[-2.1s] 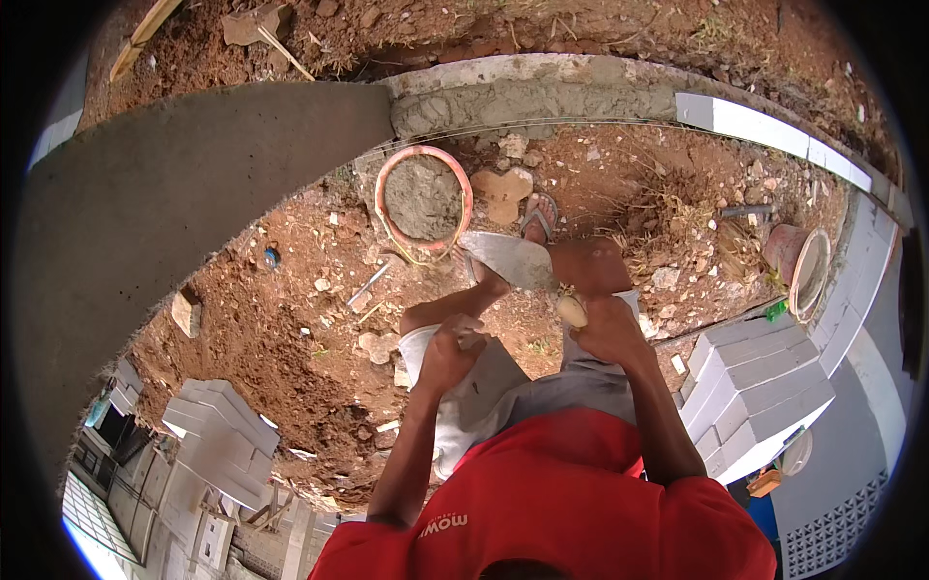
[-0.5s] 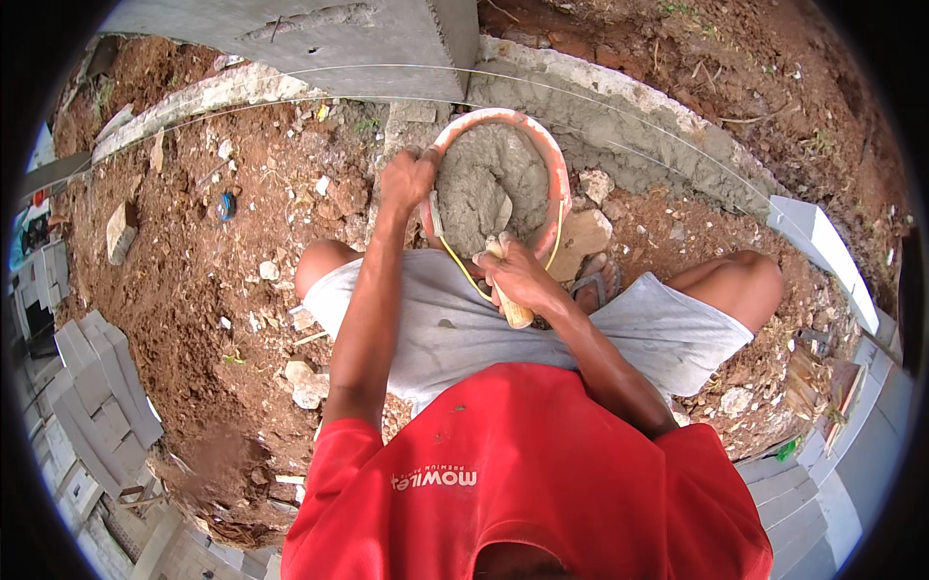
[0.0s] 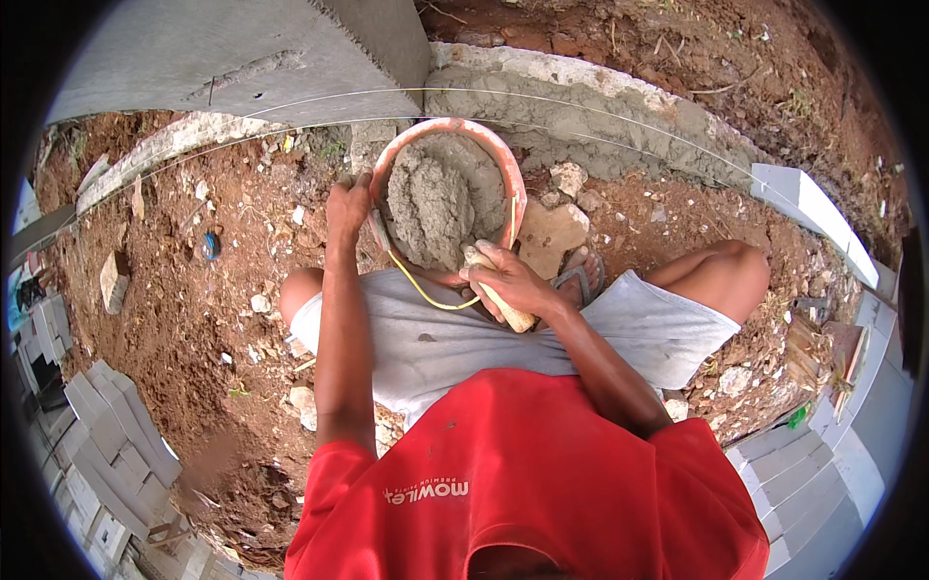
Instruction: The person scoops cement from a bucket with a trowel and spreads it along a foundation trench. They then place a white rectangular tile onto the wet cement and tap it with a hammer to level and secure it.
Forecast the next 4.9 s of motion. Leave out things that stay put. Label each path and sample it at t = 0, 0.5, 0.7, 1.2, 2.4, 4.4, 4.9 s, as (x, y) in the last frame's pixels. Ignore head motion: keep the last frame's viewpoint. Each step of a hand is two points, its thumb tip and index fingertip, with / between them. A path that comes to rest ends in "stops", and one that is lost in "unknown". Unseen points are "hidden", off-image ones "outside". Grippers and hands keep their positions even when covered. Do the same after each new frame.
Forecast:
steel trowel with wooden handle: (472, 258) (612, 183) (597, 126) (586, 126) (519, 121) (473, 213) (646, 139)
right hand: (465, 273)/(468, 272) (599, 185)/(598, 177) (601, 140)/(603, 116) (592, 135)/(580, 155) (539, 140)/(550, 140) (485, 233)/(494, 223) (643, 160)/(648, 144)

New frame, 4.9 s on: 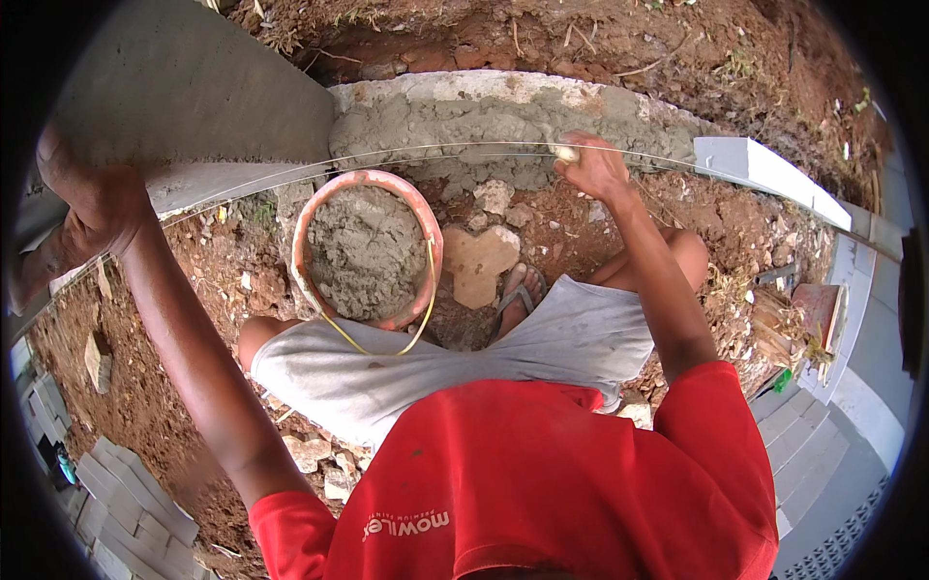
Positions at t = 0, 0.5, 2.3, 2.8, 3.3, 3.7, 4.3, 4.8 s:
steel trowel with wooden handle: (559, 142) (535, 178) (394, 256) (391, 293) (415, 252) (612, 174) (680, 178) (577, 179)
right hand: (558, 167)/(563, 146) (534, 185)/(527, 201) (413, 303)/(423, 295) (394, 303)/(413, 296) (429, 260)/(441, 257) (612, 188)/(618, 182) (682, 201)/(684, 202) (572, 201)/(559, 210)

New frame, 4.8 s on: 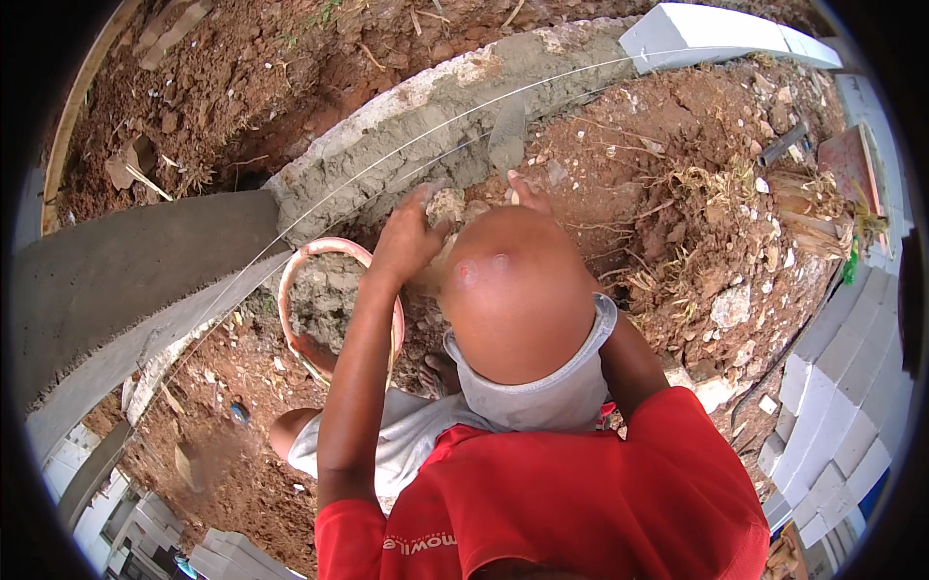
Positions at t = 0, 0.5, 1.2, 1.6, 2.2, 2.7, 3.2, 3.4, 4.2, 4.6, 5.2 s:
steel trowel with wooden handle: (507, 149) (490, 138) (526, 114) (515, 125) (220, 451) (288, 384) (301, 375) (302, 357) (473, 140) (552, 107) (501, 84)
orange cement bucket with yellow handle: (337, 307) (337, 307) (343, 312) (350, 305) (364, 293) (372, 298) (364, 299) (367, 292) (356, 299) (354, 307) (353, 316)
left hand: (444, 221)/(438, 183) (386, 261)/(379, 239) (283, 319)/(285, 323) (284, 323)/(291, 315) (298, 317)/(307, 312) (309, 325)/(316, 319) (296, 324)/(306, 315) (285, 323)/(308, 315) (282, 315)/(300, 313) (285, 318)/(301, 319) (286, 321)/(300, 327)
right hand: (509, 176)/(508, 190) (507, 176)/(523, 171) (547, 144)/(565, 153) (584, 145)/(593, 151) (419, 269)/(435, 236) (406, 320)/(420, 306) (385, 341)/(407, 333) (374, 342)/(399, 333) (531, 109)/(537, 116) (575, 140)/(560, 141) (537, 114)/(529, 126)

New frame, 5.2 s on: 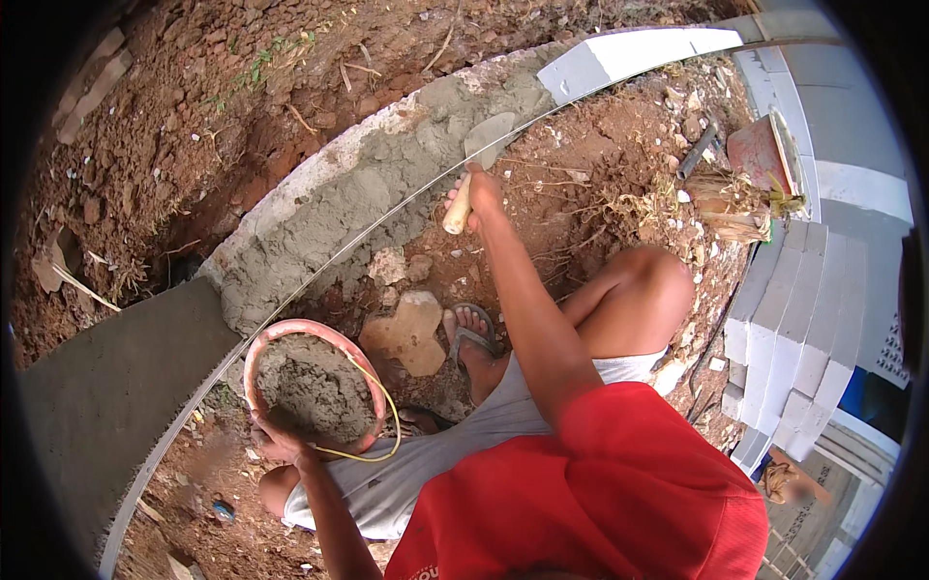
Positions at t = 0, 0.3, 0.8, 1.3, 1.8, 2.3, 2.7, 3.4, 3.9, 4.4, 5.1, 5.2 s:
steel trowel with wooden handle: (478, 162) (505, 153) (532, 144) (508, 216) (509, 227) (509, 227) (509, 227) (509, 227) (485, 275) (500, 232) (444, 252) (439, 274)
thin white guide string: (392, 212) (392, 212) (392, 212) (392, 212) (435, 204) (458, 204) (456, 213) (387, 217) stops
left hand: (254, 411)/(267, 413) (259, 412)/(261, 408) (261, 407)/(265, 410) (263, 411)/(262, 413) (259, 416)/(265, 421) (263, 402)/(262, 410) (259, 408)/(256, 417) (256, 406)/(257, 411) (257, 397)/(266, 410) (261, 394)/(272, 409) stops
right hand: (472, 162)/(464, 175) (494, 176)/(509, 182) (525, 162)/(524, 182) (517, 213)/(527, 217) (510, 139)/(504, 140) (568, 126)/(565, 117) (604, 127)/(600, 116) (495, 176)/(484, 169) (480, 177)/(477, 174) (512, 228)/(526, 230) (474, 214)/(470, 222) (465, 234)/(460, 243)

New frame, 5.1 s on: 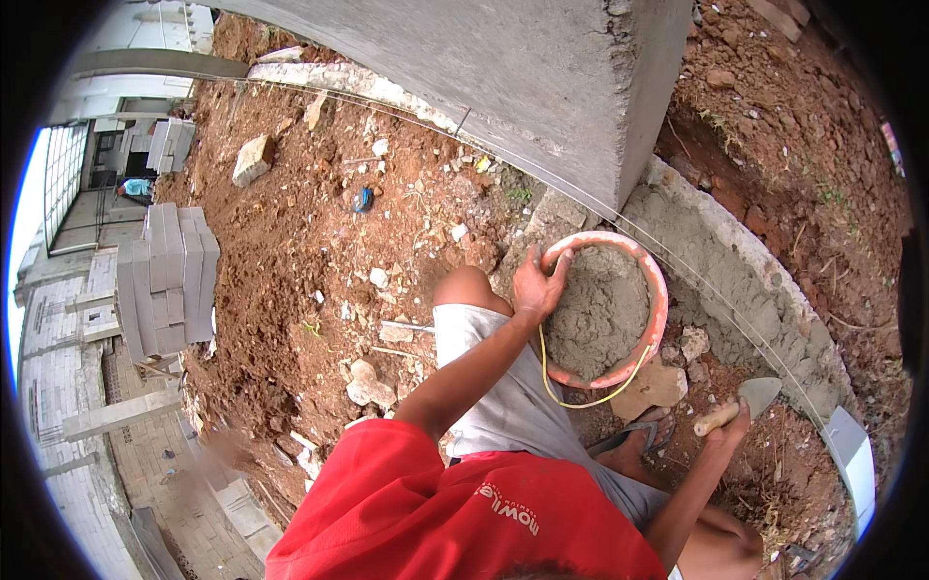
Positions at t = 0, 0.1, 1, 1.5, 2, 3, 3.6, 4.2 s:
steel trowel with wooden handle: (743, 403) (732, 407) (725, 393) (739, 396) (745, 403) (575, 356) (671, 333) (676, 269)
orange cement bucket with yellow handle: (599, 309) (596, 309) (588, 305) (561, 299) (570, 297) (600, 309) stops
left hand: (569, 254)/(543, 259) (568, 255)/(542, 260) (556, 248)/(529, 255) (537, 243)/(515, 248) (548, 242)/(523, 248) (560, 239)/(548, 247) (545, 233)/(543, 252) (554, 235)/(544, 241)
right hand: (742, 400)/(735, 399) (729, 399)/(721, 398) (707, 388)/(698, 385) (697, 381)/(689, 379) (704, 400)/(691, 398) (583, 374)/(591, 383) (674, 337)/(690, 332) (673, 259)/(672, 281)

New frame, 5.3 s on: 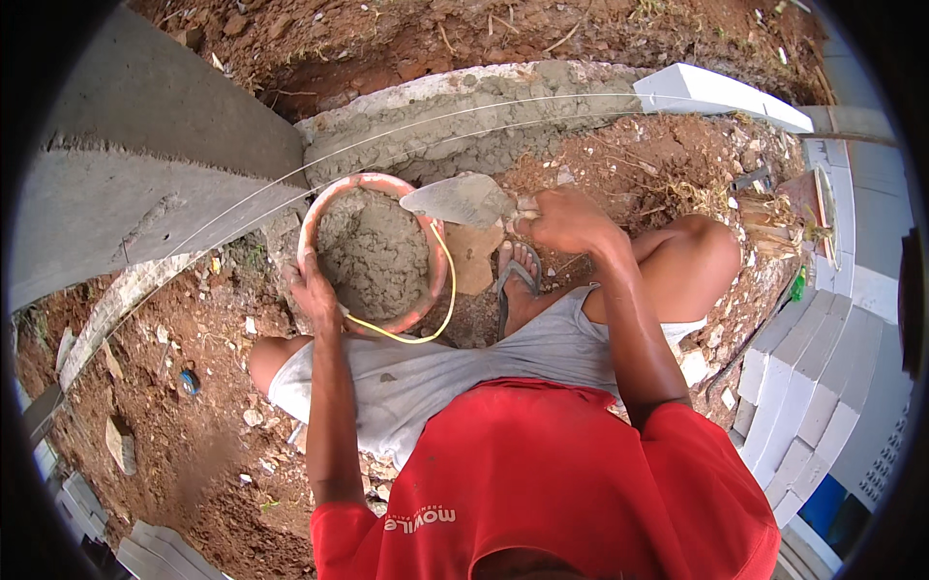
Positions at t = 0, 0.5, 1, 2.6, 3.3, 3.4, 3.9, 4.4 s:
steel trowel with wooden handle: (479, 204) (434, 274) (395, 293) (590, 127) (617, 118) (631, 120) (533, 144) (548, 128)
orange cement bucket with yellow handle: (373, 254) (391, 253) (383, 249) (355, 266) (353, 266) (359, 261) (363, 258) (355, 262)
left hand: (308, 248)/(311, 258) (329, 251)/(337, 260) (314, 254)/(326, 258) (296, 261)/(281, 271) (306, 261)/(279, 267) (297, 254)/(290, 264) (286, 253)/(295, 264) (284, 255)/(292, 269)
right hand: (522, 221)/(539, 214) (449, 291)/(464, 284) (411, 312)/(427, 309) (594, 147)/(604, 158) (618, 134)/(625, 142) (631, 135)/(637, 141) (537, 150)/(538, 171) (546, 143)/(548, 159)

